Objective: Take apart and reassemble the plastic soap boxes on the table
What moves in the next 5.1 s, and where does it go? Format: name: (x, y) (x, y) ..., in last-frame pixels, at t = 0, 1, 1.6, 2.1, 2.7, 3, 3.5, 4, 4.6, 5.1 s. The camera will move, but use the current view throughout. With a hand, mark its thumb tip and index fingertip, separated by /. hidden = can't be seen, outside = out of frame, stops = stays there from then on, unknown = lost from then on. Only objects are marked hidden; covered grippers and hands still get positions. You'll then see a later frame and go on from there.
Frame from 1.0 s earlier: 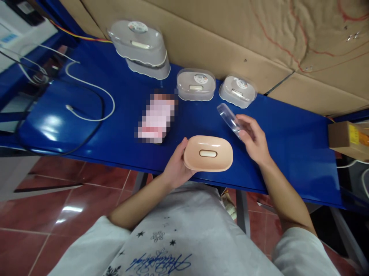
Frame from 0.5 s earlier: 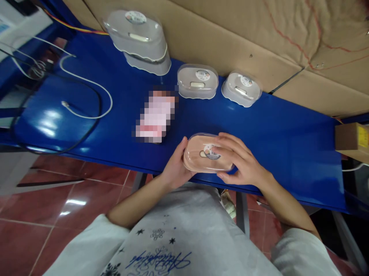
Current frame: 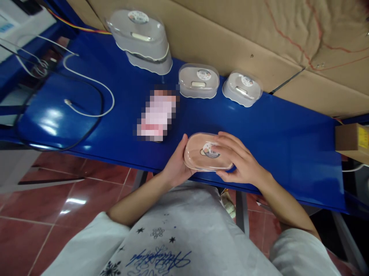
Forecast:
peach slotted soap box insert: (208, 153) (240, 120) (251, 117) stops
clear soap box lid with sticker: (209, 150) (242, 117) (253, 114) stops
gray slotted soap box insert: (198, 83) (198, 83) (195, 82) (210, 149) (199, 172) (199, 164) (204, 167) (207, 156) (206, 152) (214, 142)
clear soap box lid with sticker: (199, 77) (199, 77) (197, 78) (213, 143) (223, 133) (197, 111) stops
cream soap box base: hidden hidden hidden hidden hidden hidden (200, 185) hidden hidden (206, 162)
left hand: (189, 134)/(212, 140) (200, 144)/(213, 138) (198, 144)/(211, 140) (189, 135)/(209, 133) (177, 158)/(193, 158) (177, 150)/(196, 148) (177, 158)/(199, 155) (191, 162)/(201, 154) (193, 175)/(200, 167) (195, 181)/(202, 174)
right hand: (216, 171)/(212, 149) (234, 136)/(244, 112) (203, 99)/(196, 63) (215, 166)/(215, 128) (220, 143)/(224, 121) (206, 191)/(199, 155) (209, 180)/(199, 161) (215, 172)/(206, 149) (212, 170)/(204, 150) (218, 159)/(214, 135)

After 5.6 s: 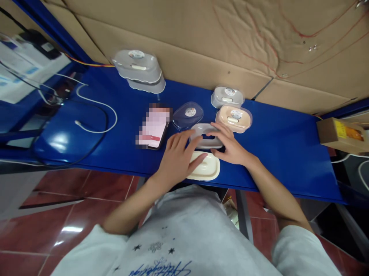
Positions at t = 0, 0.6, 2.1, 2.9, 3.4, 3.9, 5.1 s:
gray slotted soap box insert: (207, 137) (205, 138) (197, 141) (194, 160) (193, 155) (188, 151) (190, 156)
clear soap box lid with sticker: (188, 115) (188, 115) (188, 115) (197, 121) (194, 124) (186, 147) (189, 152)
cream soap box base: (203, 166) (203, 166) (188, 163) hidden hidden hidden hidden
left hand: (204, 155)/(203, 139) (205, 124)/(206, 115) (170, 154)/(183, 153) (177, 154)/(186, 148) (175, 149)/(187, 146) (167, 146)/(185, 143) (172, 149)/(184, 147)
right hand: (212, 149)/(206, 136) (199, 165)/(196, 142) (205, 155)/(200, 149) (200, 133)/(198, 119) (205, 134)/(199, 122) (198, 163)/(188, 150) (196, 178)/(184, 163)

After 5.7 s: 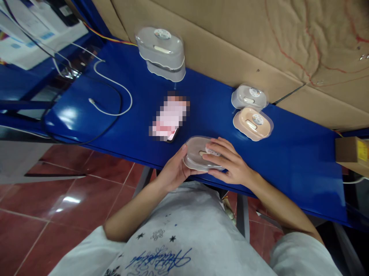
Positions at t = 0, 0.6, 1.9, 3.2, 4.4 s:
peach slotted soap box insert: (253, 124) (253, 124) (251, 124) (220, 162) (238, 138)
cream soap box base: hidden hidden hidden (212, 176) (214, 164)
gray slotted soap box insert: (205, 155) (205, 154) (220, 107) stops
clear soap box lid with sticker: (206, 152) (207, 152) (222, 103) stops
left hand: (187, 145)/(201, 145) (185, 141)/(204, 143) (193, 146)/(200, 139) (199, 150)/(210, 149) (205, 177)/(214, 173)
right hand: (209, 171)/(203, 156) (212, 172)/(208, 157) (233, 135)/(242, 109) (222, 186)/(218, 150) (232, 151)/(231, 133)

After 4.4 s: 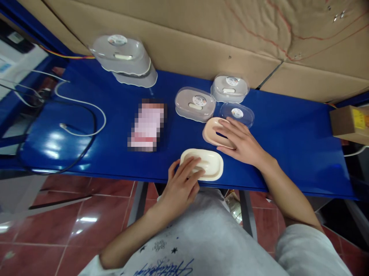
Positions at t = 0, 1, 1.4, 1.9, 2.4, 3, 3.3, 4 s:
peach slotted soap box insert: (220, 133) (220, 132) (220, 132) (220, 132) (203, 155) (195, 157) (195, 155) (193, 151)
clear soap box lid with sticker: (237, 114) (237, 114) (237, 114) (237, 114) (237, 114) (237, 114) (234, 116) (194, 148)
cream soap box base: (202, 165) (207, 163) (205, 161) (190, 167) (190, 167) hidden hidden hidden
left hand: (195, 180)/(205, 174) (185, 180)/(190, 182) (174, 171)/(183, 161) (170, 152)/(186, 147) (175, 154)/(189, 148) (182, 153)/(187, 140) (177, 148)/(188, 140) (177, 143)/(197, 140)
right hand: (218, 148)/(214, 130) (236, 141)/(239, 150) (200, 180)/(192, 173) (209, 175)/(200, 156) (214, 173)/(203, 163) (205, 176)/(191, 166) (233, 132)/(234, 111) (202, 169)/(199, 145)

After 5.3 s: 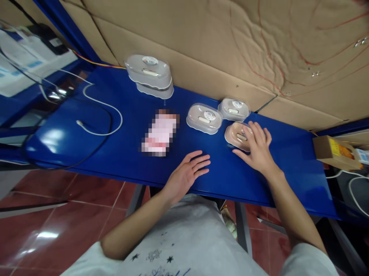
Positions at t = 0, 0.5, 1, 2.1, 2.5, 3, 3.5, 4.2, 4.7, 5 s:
gray slotted soap box insert: (204, 120) (204, 125) (201, 162) (207, 153) (209, 145) (212, 143) (212, 143) (212, 142) (195, 160) (197, 162)
clear soap box lid with sticker: (205, 116) (205, 121) (214, 144) (207, 121) (207, 121) (207, 121) (207, 121) (207, 121) (207, 121) (203, 119)
cream soap box base: hidden hidden hidden (196, 170) (196, 181) (197, 172) (196, 171) (192, 173) hidden hidden
left hand: (197, 158)/(203, 152) (188, 151)/(200, 147) (182, 152)/(198, 149) (175, 161)/(190, 155) (176, 174)/(181, 166) (191, 180)/(197, 165) (181, 173)/(179, 163) (174, 162)/(187, 157) (181, 155)/(190, 148) (184, 156)/(191, 149)
right hand: (232, 151)/(242, 127) (206, 139)/(208, 115) (217, 163)/(219, 138) (207, 166)/(204, 145) (205, 161)/(204, 142) (197, 190)/(193, 174) (197, 186)/(195, 182) (213, 155)/(208, 150) (203, 180)/(193, 171) (209, 133)/(205, 117)

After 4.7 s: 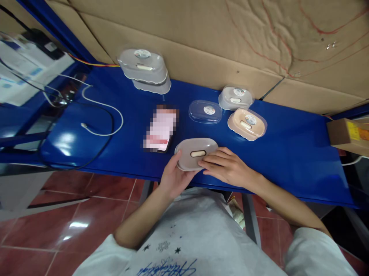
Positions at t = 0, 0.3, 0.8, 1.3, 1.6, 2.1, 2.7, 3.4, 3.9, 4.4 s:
gray slotted soap box insert: (197, 154) (199, 156) (200, 154) (197, 154) (197, 154) (201, 124) (198, 107) stops
clear soap box lid with sticker: (205, 111) (203, 111) (206, 118) (197, 151) (198, 150) (202, 120) (199, 103) stops
gray soap box body: (236, 100) (236, 100) (236, 100) (236, 100) (236, 100) (236, 100) (232, 100) (205, 147) (204, 152) (204, 152)
clear soap box lid with sticker: (237, 95) (237, 95) (237, 95) (237, 95) (237, 95) (237, 95) (233, 95) (207, 141) (232, 141) (230, 119)
left hand: (183, 149)/(192, 143) (186, 151)/(193, 143) (184, 146)/(198, 143) (179, 144)/(202, 145) (180, 144)/(200, 143) (183, 144)/(200, 141) (188, 150)/(203, 145) (181, 145)/(203, 141) (186, 146)/(199, 138) (186, 146)/(202, 140)
right hand: (207, 173)/(195, 165) (210, 126)/(205, 109) (209, 127)/(206, 116) (212, 164)/(203, 160) (203, 174)/(198, 160) (205, 138)/(198, 125) (230, 111)/(227, 88) (207, 163)/(199, 128) (226, 160)/(228, 128) (222, 134)/(222, 110)

